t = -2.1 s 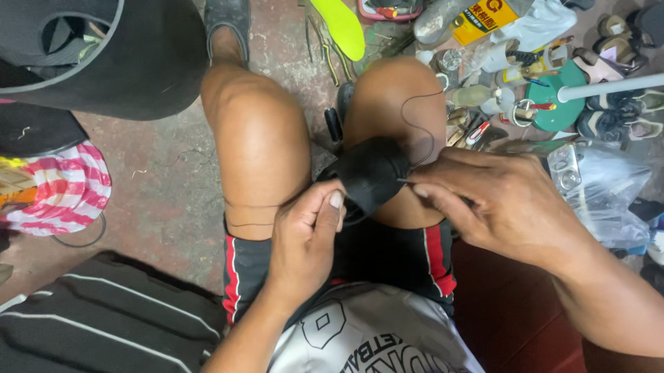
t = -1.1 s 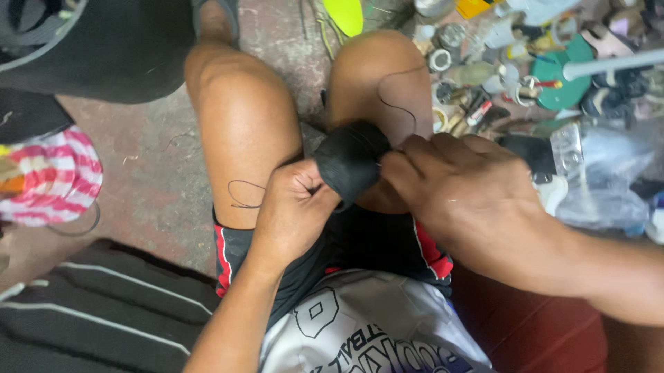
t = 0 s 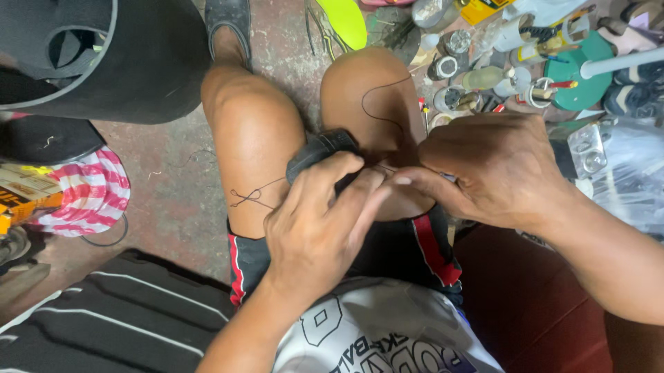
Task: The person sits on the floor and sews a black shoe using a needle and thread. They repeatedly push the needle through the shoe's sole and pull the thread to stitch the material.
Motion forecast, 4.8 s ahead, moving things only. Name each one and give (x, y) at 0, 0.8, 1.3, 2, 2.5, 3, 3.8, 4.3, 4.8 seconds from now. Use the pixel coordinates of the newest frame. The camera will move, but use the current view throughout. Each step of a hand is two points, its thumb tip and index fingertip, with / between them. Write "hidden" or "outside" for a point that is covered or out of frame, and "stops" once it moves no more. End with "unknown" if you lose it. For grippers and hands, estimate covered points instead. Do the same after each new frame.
black shoe: (322, 155) (338, 168) (343, 166) (326, 168) (317, 167) (310, 172) (330, 170) (322, 171) (330, 162)
sewing awl needle: (436, 175) (439, 188) (476, 116) (431, 173) (363, 164) (352, 166) (405, 165) (377, 174) (420, 156)
black thread: (254, 194) (376, 185) (405, 119) (380, 174) (282, 201) (239, 176) (246, 162) (259, 164) (238, 187)
left hand: (381, 188)/(371, 171) (313, 181)/(309, 135) (375, 210)/(332, 124) (276, 200)/(275, 157) (246, 219)/(238, 248) (291, 198)/(274, 170) (290, 192)/(281, 191) (312, 201)/(294, 221) (337, 168)/(340, 164)
right hand: (398, 180)/(438, 168) (414, 200)/(407, 194) (449, 112)/(452, 100) (404, 180)/(396, 161) (329, 189)/(341, 144) (327, 200)/(327, 133) (377, 175)/(389, 167) (339, 173)/(352, 178) (415, 140)/(408, 152)

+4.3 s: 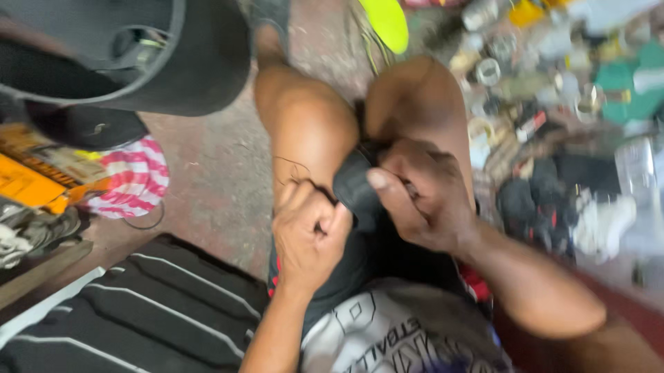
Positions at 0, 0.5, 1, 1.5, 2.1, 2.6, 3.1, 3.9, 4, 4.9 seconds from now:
black shoe: (358, 184) (367, 176) (379, 160) (376, 159) (371, 156) (363, 166) (374, 178) (374, 178) (378, 170) (378, 173)
sewing awl needle: (409, 189) (452, 173) (490, 159) (399, 175) (398, 173) (418, 175) (438, 176) (465, 183) (463, 183) (411, 184)
black thread: (293, 171) (274, 192) (439, 156) (283, 190) (283, 190) (283, 190) (278, 219) (265, 216) (269, 211) (280, 204)
left hand: (341, 209)/(324, 227) (369, 179)/(371, 175) (365, 175)/(366, 165) (361, 178)/(365, 165) (373, 180)/(371, 173) (378, 185)/(360, 195) (197, 216)/(201, 223) (355, 215)/(365, 198) (386, 202)/(385, 193) (366, 191)/(378, 187)
right hand: (371, 185)/(383, 190) (447, 157)/(440, 168) (505, 165)/(486, 163) (426, 190)/(409, 169) (434, 201)/(413, 173) (392, 211)/(398, 187) (447, 184)/(455, 178) (450, 183)/(454, 173) (451, 184)/(455, 175) (432, 192)/(440, 190)

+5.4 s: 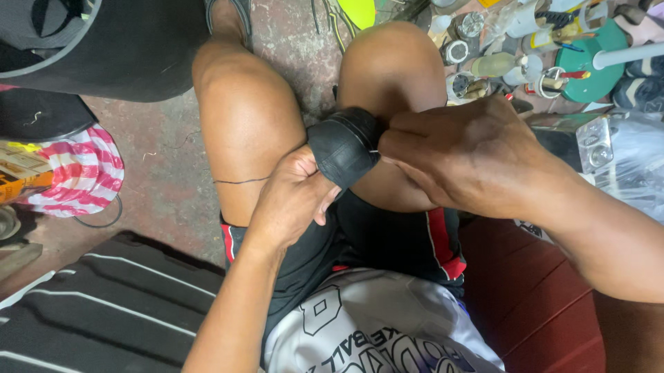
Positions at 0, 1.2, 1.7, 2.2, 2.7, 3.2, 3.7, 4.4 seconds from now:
black shoe: (343, 147) (356, 134) (356, 134) (356, 134) (356, 134) (353, 135) (368, 140) (347, 151)
sewing awl needle: (378, 152) (451, 164) (436, 167) (423, 170) (422, 182) (346, 184) (371, 175) (402, 163)
black thread: (243, 181) (405, 153) (412, 149) (390, 158) (388, 171) (342, 187) (407, 134) (386, 155)
left hand: (347, 162)/(347, 176) (361, 196)/(347, 169) (382, 171)/(380, 163) (310, 178)/(300, 148) (335, 172)/(334, 126) (361, 200)/(325, 118) (380, 195)/(339, 96) (327, 205)/(296, 154)
right hand: (401, 161)/(405, 155) (419, 172)/(456, 157) (401, 202)/(413, 174) (391, 187)/(390, 157) (392, 186)/(395, 179) (351, 197)/(344, 169) (563, 97)/(571, 90) (370, 197)/(369, 134)

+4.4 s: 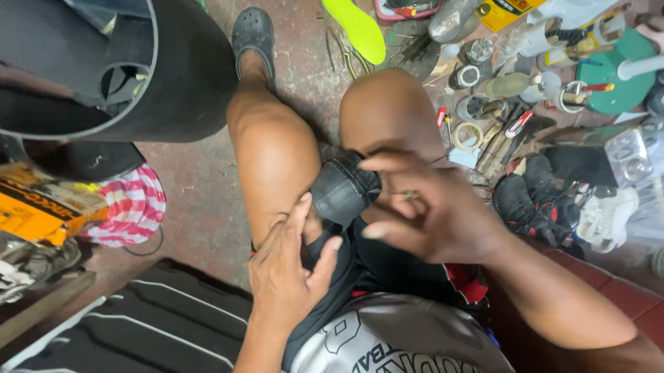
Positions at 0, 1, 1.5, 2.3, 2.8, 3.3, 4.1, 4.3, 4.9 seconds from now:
black shoe: (344, 189) (346, 180) (366, 175) (359, 181) (360, 181) (356, 184) (345, 177) (343, 175) (341, 172)
sewing awl needle: (403, 194) (398, 185) (427, 191) (459, 205) (437, 195) (413, 185) (384, 187) (375, 188) (369, 189)
black thread: (382, 191) (258, 230) (258, 220) (405, 191) (277, 218) (271, 223) (403, 148) stops
left hand: (333, 236)/(301, 191) (331, 202)/(317, 173) (358, 192)/(354, 198) (347, 204)/(345, 175) (365, 194)/(356, 190) (357, 204)/(345, 210) (333, 185)/(339, 180) (330, 186)/(337, 181) (335, 189)/(340, 182)
right hand: (373, 227)/(370, 167) (361, 208)/(366, 160) (405, 224)/(420, 129) (431, 212)/(433, 208) (413, 178)/(416, 191) (375, 179)/(385, 188) (408, 198)/(397, 182) (401, 196)/(384, 180) (396, 212)/(379, 189)

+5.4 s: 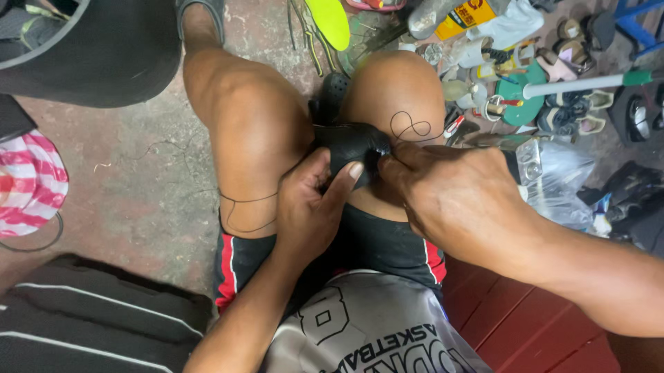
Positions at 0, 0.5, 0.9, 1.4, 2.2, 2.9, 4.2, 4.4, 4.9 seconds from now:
black shoe: (353, 150) (351, 151) (373, 157) (373, 157) (363, 158) (365, 157) (373, 148) (373, 148) (359, 152)
sewing awl needle: (384, 153) (422, 156) (451, 159) (460, 164) (409, 167) (409, 168) (463, 187) (411, 175) (458, 182)
black thread: (249, 205) (249, 205) (254, 216) (245, 202) (267, 196) (266, 194) (419, 143) (407, 168) (411, 186)
left hand: (357, 168)/(347, 180) (343, 169)/(330, 181) (172, 224)/(140, 205) (323, 187)/(334, 199) (363, 175)/(361, 191) (356, 184)/(346, 197) (395, 178)/(399, 172) (365, 173)/(366, 157) (393, 193)/(402, 123)
right hand: (408, 192)/(393, 167) (393, 172)/(410, 167) (449, 162)/(455, 156) (448, 166)/(451, 157) (423, 180)/(424, 167) (412, 178)/(430, 170) (410, 198)/(437, 172) (385, 193)/(390, 138) (424, 195)/(430, 190)

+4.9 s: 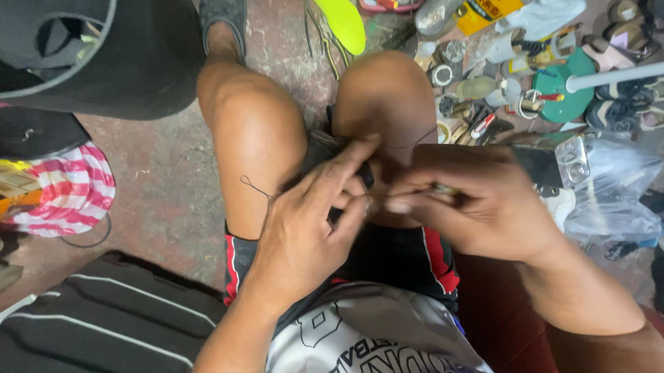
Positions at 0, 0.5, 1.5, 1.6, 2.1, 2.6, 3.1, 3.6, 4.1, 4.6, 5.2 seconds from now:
black shoe: (332, 161) (341, 167) (349, 173) (347, 172) (362, 171) (349, 165) (381, 167) (384, 152) (383, 157) (388, 158) (380, 157)
sewing awl needle: (434, 190) (446, 182) (471, 135) (597, 49) (384, 202) (379, 169) (472, 162) (460, 156) (432, 163) (458, 161) (426, 167)
black thread: (384, 194) (387, 184) (408, 144) (420, 131) (412, 124) (259, 181) (258, 190) (250, 161) (456, 120) (505, 116) (459, 125)
left hand: (369, 200)/(368, 133) (372, 196)/(351, 129) (380, 220)/(347, 127) (379, 219)/(345, 127) (379, 204)/(353, 124) (320, 194)/(311, 158) (173, 195)/(169, 231) (358, 184)/(367, 172) (367, 169)/(352, 174) (325, 173)/(329, 168) (369, 166)/(363, 166)
right hand: (401, 203)/(406, 197) (408, 184)/(411, 183) (476, 114)/(479, 110) (561, 91)/(563, 83) (392, 196)/(383, 166) (352, 193)/(357, 134) (420, 180)/(432, 130) (415, 175)/(432, 124) (391, 182)/(410, 131) (415, 182)/(428, 125) (393, 195)/(416, 105)

